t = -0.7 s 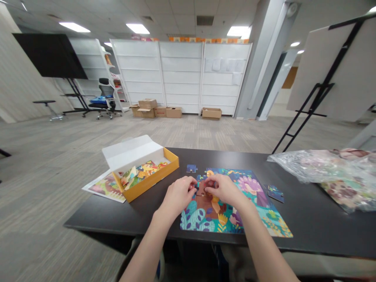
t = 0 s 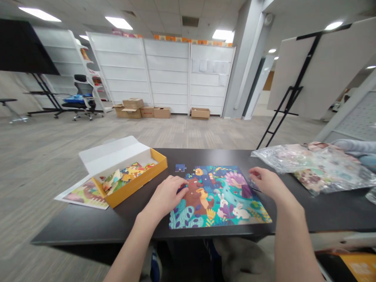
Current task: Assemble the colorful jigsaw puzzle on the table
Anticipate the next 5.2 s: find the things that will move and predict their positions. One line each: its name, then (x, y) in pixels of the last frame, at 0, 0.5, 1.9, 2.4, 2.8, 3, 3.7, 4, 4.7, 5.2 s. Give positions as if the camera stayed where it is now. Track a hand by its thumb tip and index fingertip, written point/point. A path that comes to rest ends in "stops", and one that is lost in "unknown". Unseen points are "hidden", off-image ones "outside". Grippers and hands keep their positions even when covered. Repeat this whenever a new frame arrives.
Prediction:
dark blue jigsaw piece with green leaves: (256, 188) (263, 187) (201, 173) (205, 176) (201, 172) (189, 164) (182, 166) (181, 169) (183, 167) (184, 167)
left hand: (186, 189)/(189, 186) (190, 179)/(192, 178) (173, 172)/(172, 167) (171, 175)/(172, 168) (177, 172)/(177, 165) (181, 171)/(181, 164) (176, 170)/(182, 166) (178, 173)/(181, 168) (176, 174)/(180, 169) (178, 173)/(184, 168)
right hand: (251, 176)/(248, 174) (261, 186)/(262, 183) (206, 174)/(205, 174) (209, 176)/(208, 175) (204, 170)/(202, 170) (191, 163)/(190, 161) (191, 165)/(187, 162) (184, 168)/(184, 165) (189, 165)/(187, 162) (188, 167)/(191, 165)

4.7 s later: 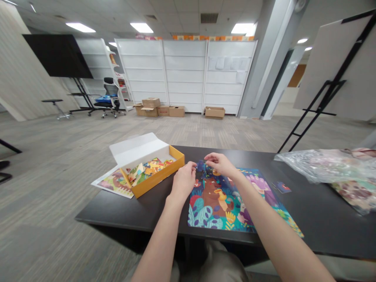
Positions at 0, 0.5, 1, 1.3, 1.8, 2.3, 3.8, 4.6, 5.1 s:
blue and purple jigsaw corner piece: (283, 187) (283, 187) (283, 187) (283, 187) (283, 187) (283, 187) (281, 188) (248, 167) (191, 169)
left hand: (193, 172)/(198, 168) (195, 171)/(202, 166) (201, 177)/(202, 172) (200, 178)/(200, 174) (201, 178)/(201, 175) (202, 177)/(201, 170) (197, 175)/(198, 169) (189, 176)/(191, 172) (191, 174)/(192, 168)
right hand: (207, 164)/(204, 161) (206, 166)/(208, 164) (210, 167)/(211, 165) (209, 168)/(209, 166) (207, 171)/(205, 165) (207, 170)/(204, 167) (282, 186)/(288, 187) (250, 169)/(250, 167) (193, 170)/(198, 172)

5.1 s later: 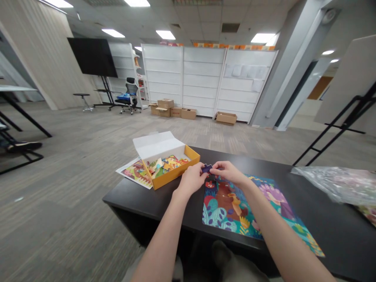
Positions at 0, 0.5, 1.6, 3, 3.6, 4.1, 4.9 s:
left hand: (206, 174)/(206, 169) (205, 176)/(207, 170) (209, 179)/(210, 178) (205, 176)/(205, 174) (205, 179)/(210, 182) (205, 181)/(208, 182) (222, 196)/(212, 181)
right hand: (209, 171)/(213, 173) (214, 173)/(213, 172) (215, 179)/(213, 177) (222, 179)/(220, 175) (281, 211)/(278, 206) (281, 210)/(277, 207) (278, 226)/(273, 206)

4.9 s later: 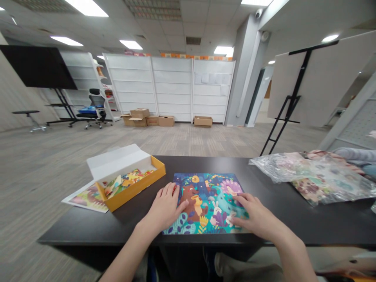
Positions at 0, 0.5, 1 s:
colorful animal jigsaw puzzle: (207, 202) (208, 201) (205, 188)
left hand: (185, 201)/(178, 188) (194, 212)/(192, 192) (195, 197)/(191, 181)
right hand: (233, 217)/(231, 199) (217, 210)/(220, 193) (214, 195)/(217, 181)

